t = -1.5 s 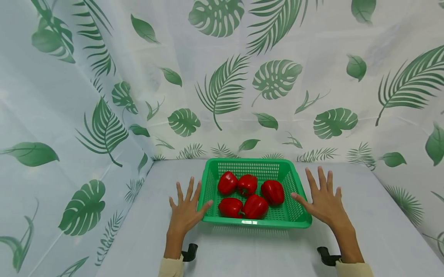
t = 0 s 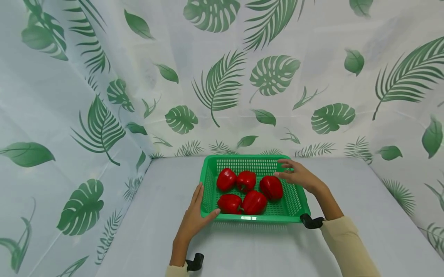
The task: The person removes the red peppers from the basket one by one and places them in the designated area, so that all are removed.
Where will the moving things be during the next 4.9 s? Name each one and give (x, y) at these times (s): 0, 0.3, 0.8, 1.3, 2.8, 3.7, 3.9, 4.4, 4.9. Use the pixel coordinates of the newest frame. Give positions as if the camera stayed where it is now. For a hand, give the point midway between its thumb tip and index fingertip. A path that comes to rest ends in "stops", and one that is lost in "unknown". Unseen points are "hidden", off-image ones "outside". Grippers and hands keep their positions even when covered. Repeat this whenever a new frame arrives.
red bell pepper: (271, 188) (271, 188) (271, 188) (271, 188) (273, 182) (275, 171) (276, 170) (284, 161) (293, 156)
right hand: (283, 168) (280, 168) (276, 173) (276, 178) (278, 176) (281, 166) (283, 164) (292, 154) (302, 153)

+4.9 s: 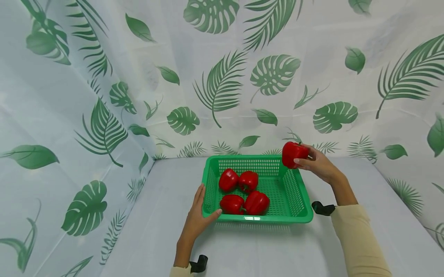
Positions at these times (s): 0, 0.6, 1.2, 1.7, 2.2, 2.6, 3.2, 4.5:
red bell pepper: (295, 155) (312, 157) (317, 171) (319, 175) stops
right hand: (304, 152) (321, 154) (325, 170) (328, 174) (328, 175) (327, 175) (329, 173) (325, 148)

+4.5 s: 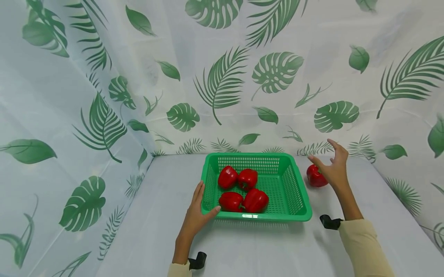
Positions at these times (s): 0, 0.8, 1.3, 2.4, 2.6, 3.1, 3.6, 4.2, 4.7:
red bell pepper: (256, 201) (256, 201) (256, 201) (256, 201) (256, 200) (256, 200) (259, 197) (261, 189) (264, 180)
right hand: (326, 148) (278, 160) (267, 183) (260, 195) (260, 196) (261, 196) (264, 192) (267, 184) (269, 177)

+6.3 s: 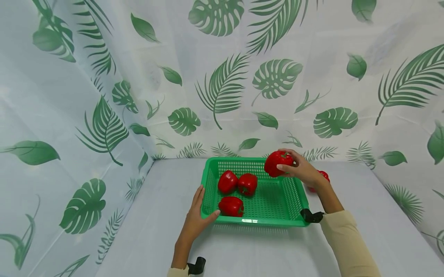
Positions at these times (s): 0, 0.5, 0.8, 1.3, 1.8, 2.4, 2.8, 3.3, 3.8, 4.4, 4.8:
red bell pepper: (279, 163) (287, 157) (287, 155) (307, 149) (339, 153) (346, 172) (344, 178) (340, 181) stops
right hand: (285, 158) (293, 151) (297, 151) (320, 145) (349, 148) (351, 162) (348, 167) (344, 170) (343, 172) (348, 173) (350, 173)

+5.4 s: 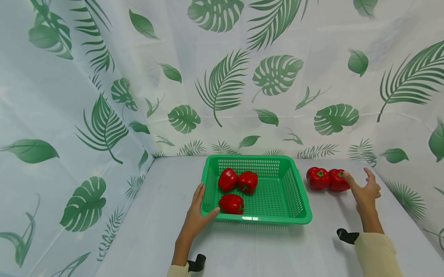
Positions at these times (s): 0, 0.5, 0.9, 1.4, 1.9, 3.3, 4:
right hand: (364, 171) (367, 161) (345, 147) (304, 148) (280, 159) (258, 174) (254, 177)

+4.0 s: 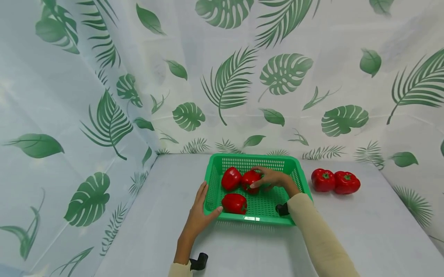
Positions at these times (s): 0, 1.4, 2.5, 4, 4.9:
red bell pepper: (251, 182) (255, 180) (265, 168) (302, 154) (328, 173)
right hand: (258, 177) (264, 177) (269, 166) (308, 148) (337, 167)

